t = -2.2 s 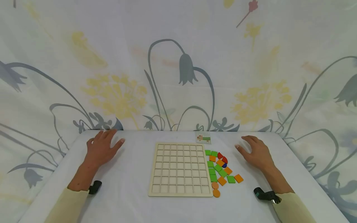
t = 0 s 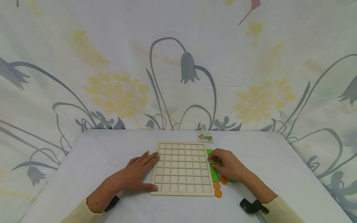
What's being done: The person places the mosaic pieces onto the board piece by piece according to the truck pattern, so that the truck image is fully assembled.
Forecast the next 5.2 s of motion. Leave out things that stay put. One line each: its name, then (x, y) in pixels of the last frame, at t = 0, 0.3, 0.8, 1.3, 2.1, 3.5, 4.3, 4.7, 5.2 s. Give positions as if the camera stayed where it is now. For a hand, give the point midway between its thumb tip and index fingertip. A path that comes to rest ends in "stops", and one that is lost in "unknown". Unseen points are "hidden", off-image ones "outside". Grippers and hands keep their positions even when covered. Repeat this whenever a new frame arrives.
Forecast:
green square tile: (213, 163) (210, 162) (205, 169) stops
green square tile: (214, 170) (214, 170) hidden hidden (214, 170) (204, 165) stops
right hand: (211, 163) (208, 164) (205, 168) (205, 171) (215, 171) (206, 163) (212, 170) (215, 176) (216, 175)

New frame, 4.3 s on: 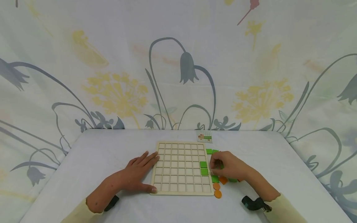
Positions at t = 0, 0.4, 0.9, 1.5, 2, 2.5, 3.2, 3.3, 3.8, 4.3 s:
green square tile: (215, 179) (215, 179) (215, 174) (213, 172) (200, 164) (197, 169) stops
right hand: (212, 170) (215, 176) (215, 174) (212, 169) (202, 163) (200, 168) (209, 156) (210, 154) (210, 156) (210, 157)

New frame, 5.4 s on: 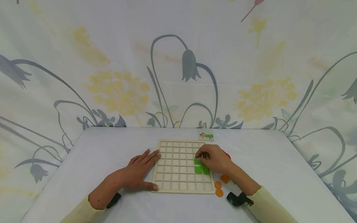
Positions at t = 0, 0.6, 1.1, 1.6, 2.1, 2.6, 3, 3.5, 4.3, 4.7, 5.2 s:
green square tile: hidden hidden (216, 152) (217, 152) (201, 151) (191, 162) stops
green square tile: (223, 168) (223, 168) (223, 168) (223, 168) hidden hidden hidden hidden (223, 170) (220, 170) (214, 165)
right hand: (199, 159) (212, 146) (218, 150) (217, 152) (203, 150) (193, 159) (192, 160) (197, 157) (224, 167) (223, 170) (214, 165)

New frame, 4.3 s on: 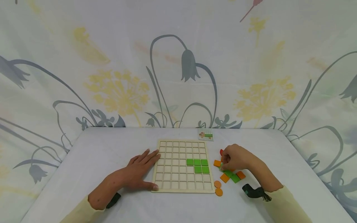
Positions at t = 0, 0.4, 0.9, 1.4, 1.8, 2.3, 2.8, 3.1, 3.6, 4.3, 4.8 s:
green square tile: (223, 169) (219, 170) (214, 164) (197, 162) (190, 168) stops
green square tile: (229, 173) (229, 173) (229, 173) (229, 173) (229, 173) (229, 173) (229, 173) (228, 174) (225, 170) (204, 162) (187, 164)
right hand: (223, 167) (222, 170) (214, 165) (197, 161) (191, 167) (195, 165) (224, 166) (231, 172) (225, 171) (204, 161) (189, 163)

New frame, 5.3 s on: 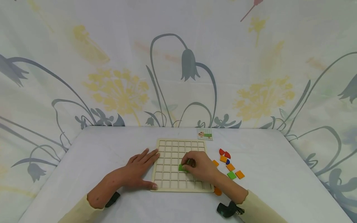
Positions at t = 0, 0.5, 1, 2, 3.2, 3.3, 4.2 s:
green square tile: (231, 175) (231, 175) (231, 175) (229, 175) (194, 160) (191, 160) (182, 161)
right hand: (184, 165) (183, 168) (193, 162) (233, 173) (198, 160) (195, 159) (183, 159)

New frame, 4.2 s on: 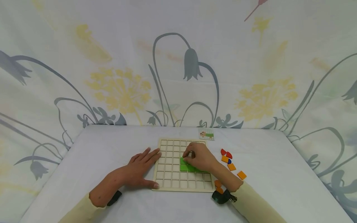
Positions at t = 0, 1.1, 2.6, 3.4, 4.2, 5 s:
orange square tile: hidden (216, 164) (185, 161) (176, 167) stops
right hand: (185, 158) (217, 163) (186, 158) (176, 164) (186, 160) (222, 158)

